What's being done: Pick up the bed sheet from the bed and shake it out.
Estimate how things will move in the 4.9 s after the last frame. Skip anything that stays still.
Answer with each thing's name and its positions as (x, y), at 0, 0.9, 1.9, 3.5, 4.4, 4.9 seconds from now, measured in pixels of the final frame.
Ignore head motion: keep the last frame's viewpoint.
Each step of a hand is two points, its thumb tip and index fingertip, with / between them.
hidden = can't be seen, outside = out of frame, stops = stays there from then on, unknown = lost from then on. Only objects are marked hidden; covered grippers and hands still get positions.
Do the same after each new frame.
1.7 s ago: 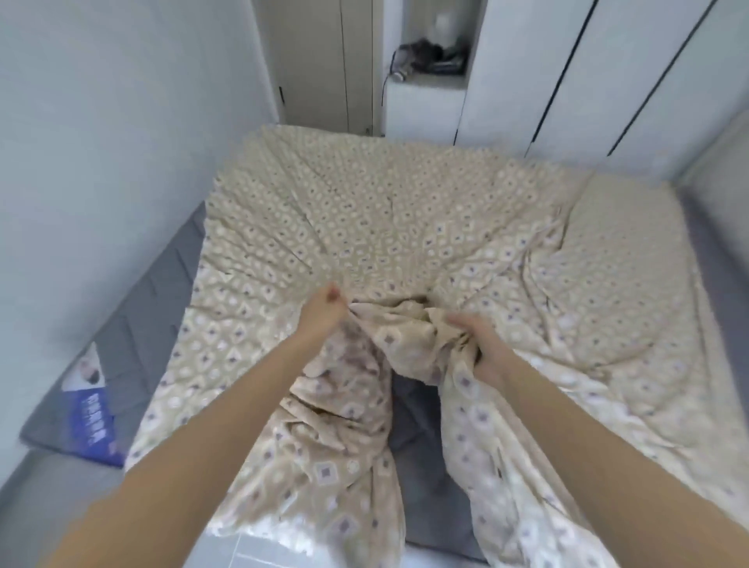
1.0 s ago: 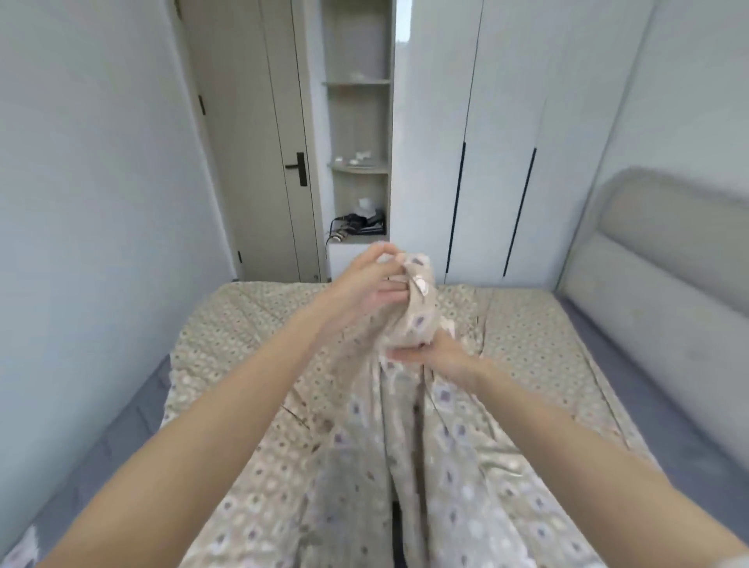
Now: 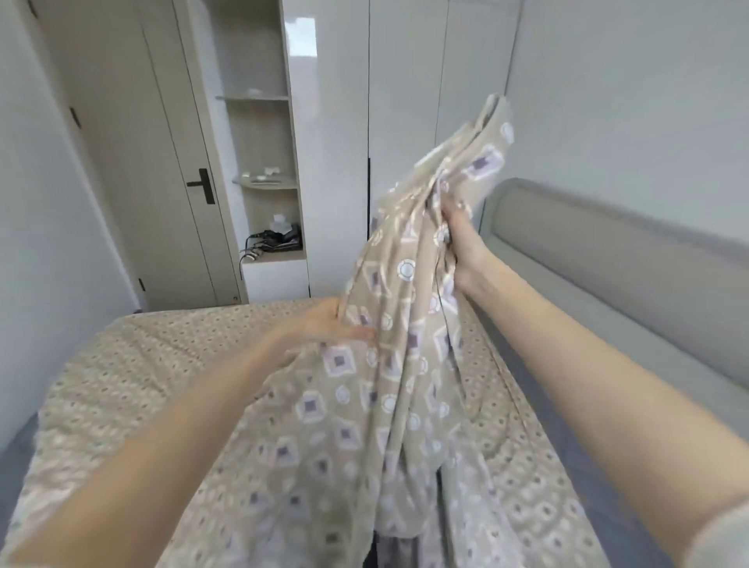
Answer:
beige patterned bed sheet: (380, 375) (370, 411) outside hidden outside outside
left hand: (378, 334)/(372, 322) (391, 251)/(394, 269) (505, 493)/(463, 344) outside outside outside
right hand: (434, 189)/(399, 210) (405, 359)/(411, 346) (607, 346)/(594, 362) unknown

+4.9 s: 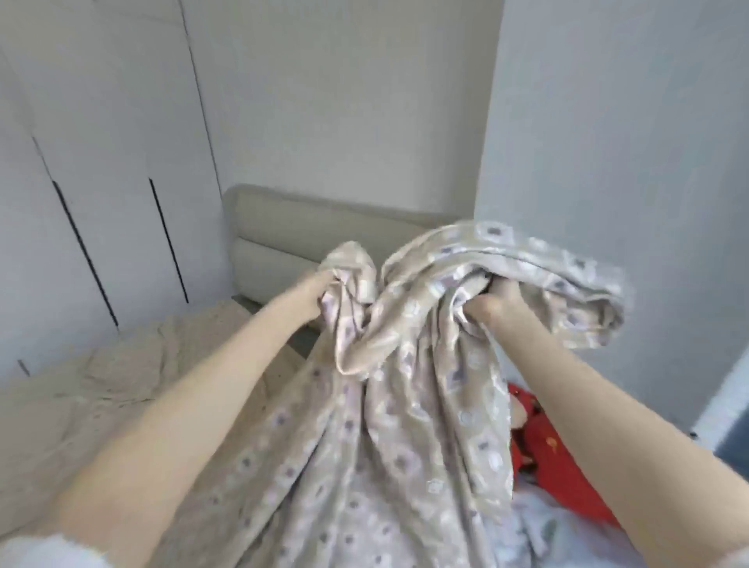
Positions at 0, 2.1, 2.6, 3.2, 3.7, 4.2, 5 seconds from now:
beige patterned bed sheet: (398, 398) hidden hidden (577, 367) (571, 398) (573, 432) (560, 391)

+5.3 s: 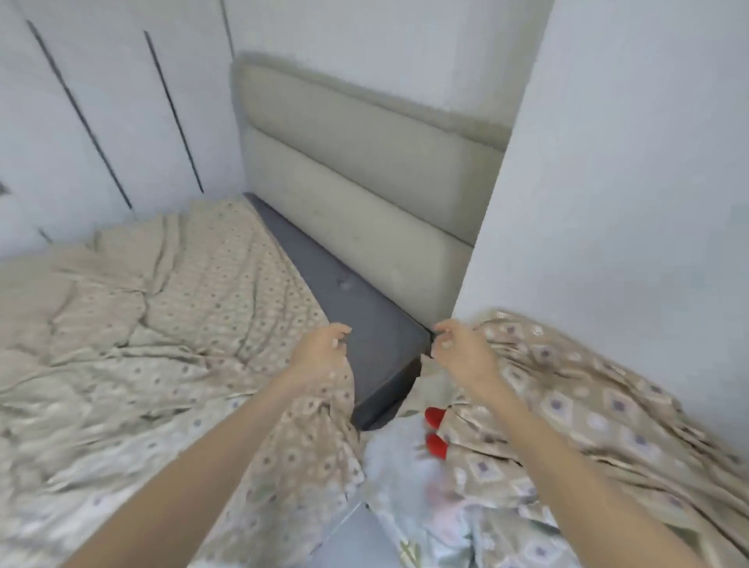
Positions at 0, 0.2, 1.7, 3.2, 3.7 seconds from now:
beige patterned bed sheet: (152, 363) (152, 363) (152, 363) outside outside
left hand: (339, 345)/(348, 331) (246, 352)/(256, 339) (121, 388)/(119, 376) (5, 382)/outside (4, 360)/outside
right hand: (441, 341)/(433, 328) (358, 339)/(349, 332) (189, 410)/(204, 377) (114, 306)/(99, 314) (83, 240)/(39, 221)

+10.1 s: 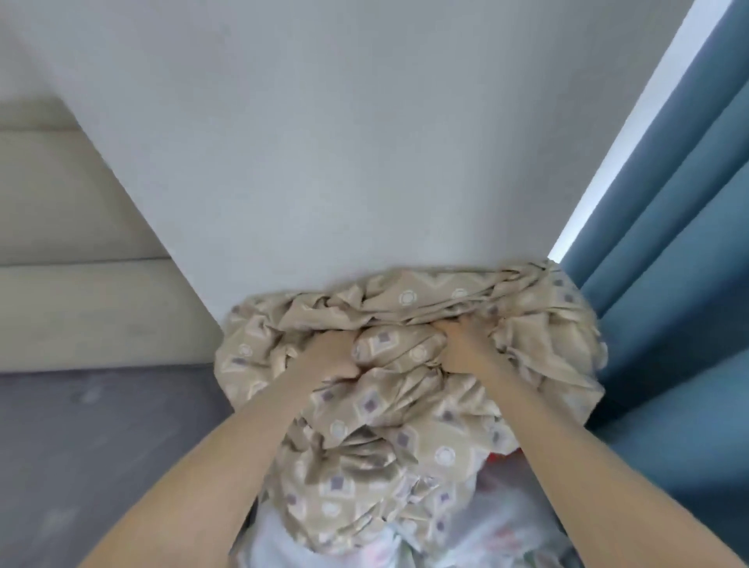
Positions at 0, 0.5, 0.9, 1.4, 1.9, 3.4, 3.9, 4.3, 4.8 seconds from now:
beige patterned bed sheet: (404, 381) (408, 384) (400, 416) (400, 416) (394, 395) hidden hidden hidden hidden
left hand: (368, 367)/(368, 347) (368, 362)/(358, 325) (290, 362)/(308, 340) (221, 481)/(238, 436) (285, 343)/(292, 326) unknown
right hand: (437, 355)/(426, 320) (451, 348)/(431, 311) (437, 380)/(422, 327) (409, 449)/(364, 398) (402, 320)/(393, 263) unknown

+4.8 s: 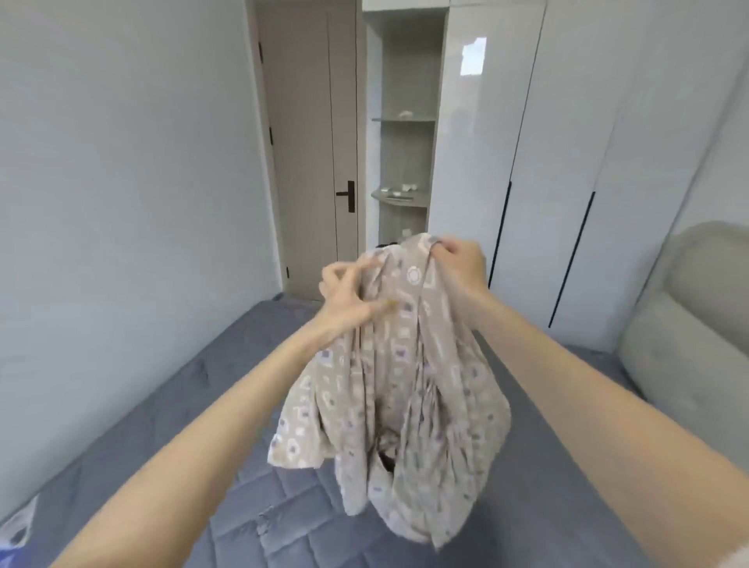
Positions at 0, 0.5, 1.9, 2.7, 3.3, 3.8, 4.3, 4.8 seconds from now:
beige patterned bed sheet: (398, 392) (383, 414) (291, 416) (310, 424) (350, 438) (338, 466) (285, 465) (107, 497)
left hand: (398, 301)/(381, 266) (380, 330)/(380, 325) (294, 293)/(282, 283) (311, 254)/(315, 270) (341, 331)/(341, 289) (268, 319)/(277, 315) (155, 387)/(167, 368) outside
right hand: (436, 248)/(427, 265) (416, 256)/(421, 265) (359, 286)/(349, 288) (320, 314)/(322, 304) (439, 265)/(426, 269) (389, 388)/(401, 376) (311, 314)/(297, 316) (124, 361)/(143, 375)

